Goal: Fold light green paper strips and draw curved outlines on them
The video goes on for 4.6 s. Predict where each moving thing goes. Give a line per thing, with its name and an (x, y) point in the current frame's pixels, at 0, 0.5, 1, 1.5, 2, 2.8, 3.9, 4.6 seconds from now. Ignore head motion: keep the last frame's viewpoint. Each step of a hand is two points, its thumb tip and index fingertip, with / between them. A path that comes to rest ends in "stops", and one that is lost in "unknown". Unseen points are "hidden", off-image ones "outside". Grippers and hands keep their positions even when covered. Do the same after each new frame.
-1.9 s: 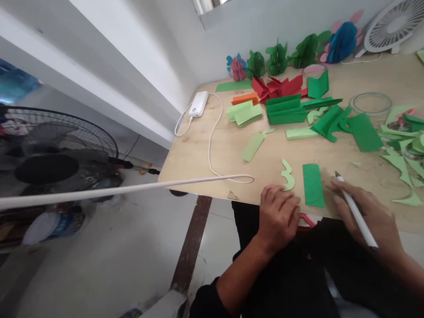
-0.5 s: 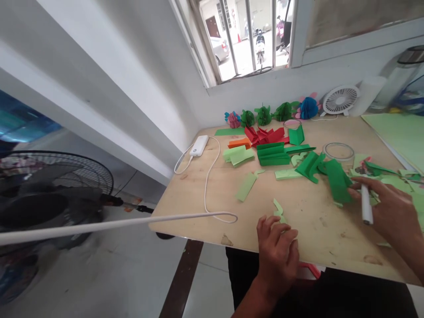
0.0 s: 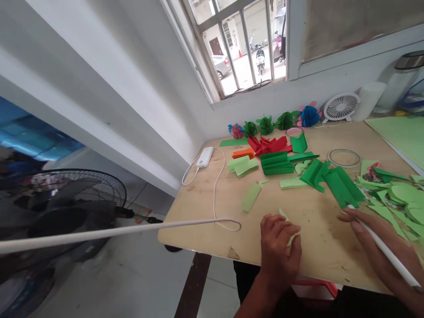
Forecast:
white pen: (384, 247) (355, 261) (355, 261) (355, 262) (355, 261) (354, 261) (365, 242) (322, 226)
narrow light green folded strip: (293, 183) (297, 182) (295, 180) (308, 177) (322, 174) (313, 178) stops
wide light green folded strip: (251, 197) (251, 197) (251, 197) (251, 197) (251, 197) (253, 192) (320, 231) (300, 220)
left hand: (293, 234)/(301, 231) (290, 191)/(286, 186) (288, 191)/(285, 182) unknown
right hand: (350, 227)/(342, 215) (333, 246)/(322, 230) (332, 247)/(322, 233) (332, 247)/(323, 233) (331, 248)/(323, 231) (333, 251)/(324, 233) (326, 229)/(328, 217) (308, 218)/(309, 209)

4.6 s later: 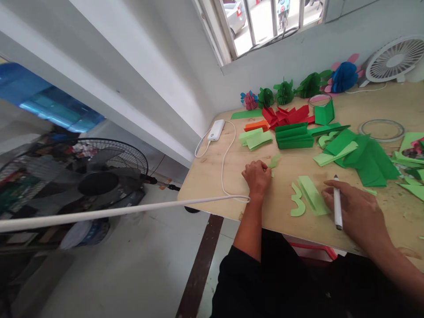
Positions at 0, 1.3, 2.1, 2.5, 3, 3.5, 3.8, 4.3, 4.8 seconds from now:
white pen: (337, 203) (338, 222) (356, 220) (356, 225) (341, 233) (369, 235) (379, 246) (359, 237) (359, 236)
wide light green folded strip: (313, 195) (316, 198) (323, 202) (309, 207) (318, 216) (319, 214) (319, 214) (316, 203) (318, 214)
light green curved paper template: (274, 162) (301, 185) (276, 175) (298, 195) (313, 207) (312, 206) (315, 205) (313, 208) (311, 210)
left hand: (266, 170)/(266, 170) (299, 200)/(302, 191) (270, 190)/(275, 185) (289, 203)/(295, 197) (304, 214)/(309, 208) (305, 215)/(308, 207) (310, 222)/(314, 211) (329, 221)/(330, 211) (313, 225)/(311, 214)
right hand: (323, 194)/(325, 186) (327, 217)/(325, 202) (353, 208)/(339, 203) (343, 220)/(333, 208) (328, 225)/(321, 209) (345, 221)/(341, 204) (346, 226)/(343, 211) (335, 224)/(335, 210) (337, 225)/(336, 212)

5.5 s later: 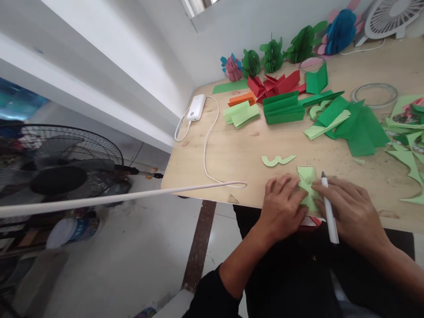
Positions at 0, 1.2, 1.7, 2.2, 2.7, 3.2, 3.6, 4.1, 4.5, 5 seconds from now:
left hand: (307, 205)/(306, 196) (307, 211)/(305, 193) (308, 210)/(304, 191) (302, 205)/(303, 190) (305, 199)/(305, 187) (304, 199)/(304, 187) (304, 199)/(303, 187) (304, 200)/(303, 187) (304, 201)/(303, 188) (302, 200)/(303, 191)

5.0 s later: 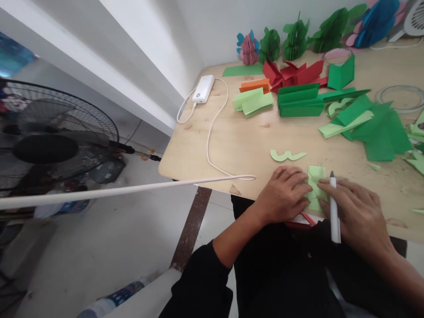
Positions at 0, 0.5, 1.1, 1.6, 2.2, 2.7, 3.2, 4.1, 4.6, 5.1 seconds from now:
left hand: (309, 201)/(309, 191) (306, 197)/(311, 184) (305, 195)/(309, 185) (305, 196)/(309, 186) (311, 198)/(315, 185) (311, 198)/(312, 187) stops

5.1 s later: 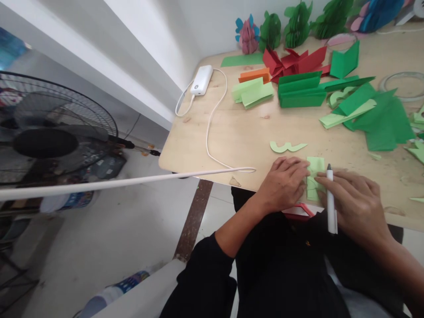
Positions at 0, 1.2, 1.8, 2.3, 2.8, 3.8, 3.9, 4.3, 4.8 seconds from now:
white pen: (331, 200) (332, 199) (332, 199) (329, 198) (327, 198) (327, 199) (327, 199) (326, 200) (348, 204)

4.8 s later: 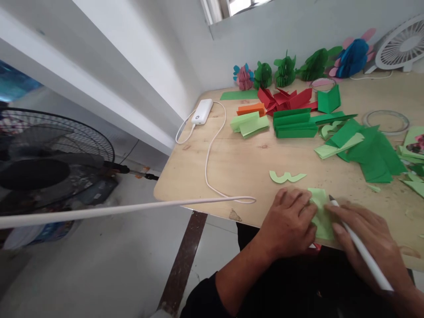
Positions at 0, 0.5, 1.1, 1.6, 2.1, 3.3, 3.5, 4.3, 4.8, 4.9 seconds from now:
white pen: (360, 244) (363, 203) (352, 219) (347, 217) (357, 195) (353, 203) (353, 203) (350, 195) (346, 195) (346, 195)
wide light green folded strip: (322, 215) (322, 217) (322, 222) (322, 223) (321, 217) stops
right hand: (336, 228)/(327, 210) (323, 194)/(322, 192) (323, 200)/(316, 190) (321, 201)/(316, 190) (324, 188)/(321, 190) (320, 193)/(316, 184) (322, 192)/(317, 184) (323, 189)/(320, 185) (317, 188)/(321, 190) (318, 188)/(321, 191)

